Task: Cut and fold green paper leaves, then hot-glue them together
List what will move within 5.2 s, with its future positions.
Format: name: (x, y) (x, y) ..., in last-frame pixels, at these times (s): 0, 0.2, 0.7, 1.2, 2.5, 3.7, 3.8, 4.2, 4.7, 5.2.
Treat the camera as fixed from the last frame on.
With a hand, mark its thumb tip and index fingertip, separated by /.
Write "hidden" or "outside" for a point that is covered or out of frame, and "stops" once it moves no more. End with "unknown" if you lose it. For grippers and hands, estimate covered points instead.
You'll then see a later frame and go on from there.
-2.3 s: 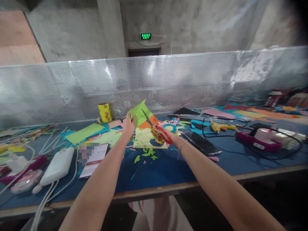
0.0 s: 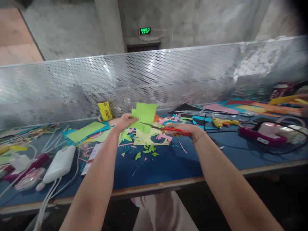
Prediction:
red and yellow scissors: (165, 130) (164, 129) (163, 129) (163, 130) (163, 130) (173, 132) stops
notched green paper sheet: (144, 116) (144, 115) (143, 115) (144, 115) (146, 116) (127, 130) (126, 131) (119, 133) stops
small green paper piece: hidden hidden hidden hidden hidden (146, 151) (145, 151) (148, 128) (149, 129) (144, 130)
right hand: (165, 133)/(166, 133) (164, 132)/(166, 133) (164, 133)/(167, 134) (164, 132)/(167, 132) (164, 133)/(166, 133) (144, 152)/(146, 147) (145, 153)/(147, 149) (148, 130)/(152, 131) (151, 129)/(149, 127) (151, 144)/(150, 140)

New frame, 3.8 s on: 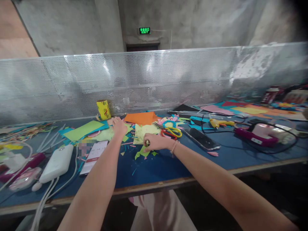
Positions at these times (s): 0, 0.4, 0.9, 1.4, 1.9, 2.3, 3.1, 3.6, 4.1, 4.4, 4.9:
notched green paper sheet: (126, 130) (119, 132) stops
small green paper piece: (144, 151) (148, 128) (149, 129) (144, 130) (143, 130) (143, 129) (143, 129) (143, 129) (142, 128) (147, 128) (147, 128)
left hand: (126, 126)/(119, 118) (151, 123)/(147, 127) (147, 129)/(146, 127) (142, 131)/(142, 128) (140, 131)/(141, 129) (140, 131)/(142, 130) (141, 131)/(142, 129) (141, 130)/(142, 129) (141, 131)/(141, 129) (146, 130)/(143, 129) (145, 129)/(144, 126)
right hand: (144, 153)/(146, 148) (147, 129)/(151, 131) (150, 128)/(148, 126) (150, 144)/(149, 140) (146, 144)/(147, 143) (144, 150)/(143, 146) (146, 149)/(144, 145) (153, 156)/(150, 154) (144, 133)/(141, 135) (148, 130)/(149, 127) (151, 129)/(148, 127)

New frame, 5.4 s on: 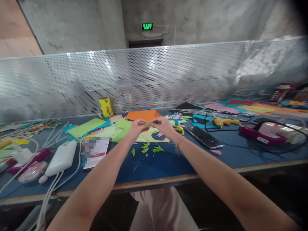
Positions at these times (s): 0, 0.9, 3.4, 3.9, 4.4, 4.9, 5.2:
red and yellow scissors: (178, 129) (178, 129) (156, 125) (153, 126) (153, 126) (155, 122) (157, 119)
small green paper piece: (149, 124) (150, 123) (139, 117) stops
left hand: (149, 124)/(147, 122) (151, 123)/(148, 123) (141, 115)/(139, 117) (140, 115)/(139, 116) (139, 115)/(138, 116) (140, 115)/(138, 116) (139, 117)/(138, 113)
right hand: (150, 124)/(150, 124) (151, 124)/(151, 123) (149, 126)/(154, 128) (149, 126)/(153, 129) (149, 126)/(153, 129) (149, 123)/(157, 125) (152, 121)/(157, 123)

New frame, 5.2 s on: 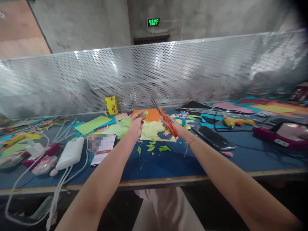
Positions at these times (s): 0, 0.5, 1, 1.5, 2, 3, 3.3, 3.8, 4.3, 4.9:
small green paper piece: (145, 114) (149, 116) (147, 114) (148, 115) (155, 120) (157, 120) (156, 120) (157, 121) (157, 121) (159, 123)
left hand: (145, 115)/(144, 111) (147, 115)/(143, 115) (148, 115)/(146, 114) (152, 116)/(148, 116) (157, 121)/(154, 120) (158, 121)/(155, 118) (158, 120)/(154, 119) (159, 122)/(156, 120) (159, 123)/(155, 121) (161, 124)/(152, 121)
right hand: (158, 120)/(164, 122) (160, 119)/(164, 122) (157, 124)/(163, 126) (156, 123)/(161, 124) (156, 120)/(164, 115) stops

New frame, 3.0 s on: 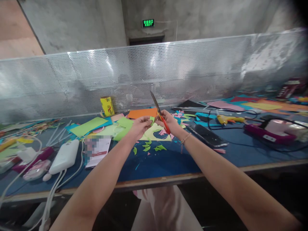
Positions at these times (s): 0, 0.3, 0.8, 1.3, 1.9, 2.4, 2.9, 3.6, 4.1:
small green paper piece: (152, 120) (151, 120) (152, 121) (152, 121) (154, 123) (156, 122) (153, 120) (151, 119) (144, 115)
left hand: (153, 121)/(150, 118) (153, 120)/(149, 119) (154, 122)/(151, 120) (154, 123)/(150, 121) (156, 124)/(147, 121) (158, 125)/(148, 122) (153, 122)/(150, 119) (151, 119)/(148, 117) (145, 114)/(142, 116)
right hand: (155, 123)/(159, 117) (154, 120)/(159, 116) (152, 120)/(159, 116) (152, 120)/(159, 116) (150, 122)/(158, 116) (156, 117)/(161, 116) (153, 121)/(160, 115) (156, 120)/(160, 115) (152, 119)/(159, 122)

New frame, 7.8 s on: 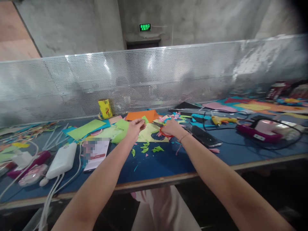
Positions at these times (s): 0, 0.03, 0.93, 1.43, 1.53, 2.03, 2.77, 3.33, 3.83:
small green paper piece: (145, 120) (146, 120) (148, 124) stops

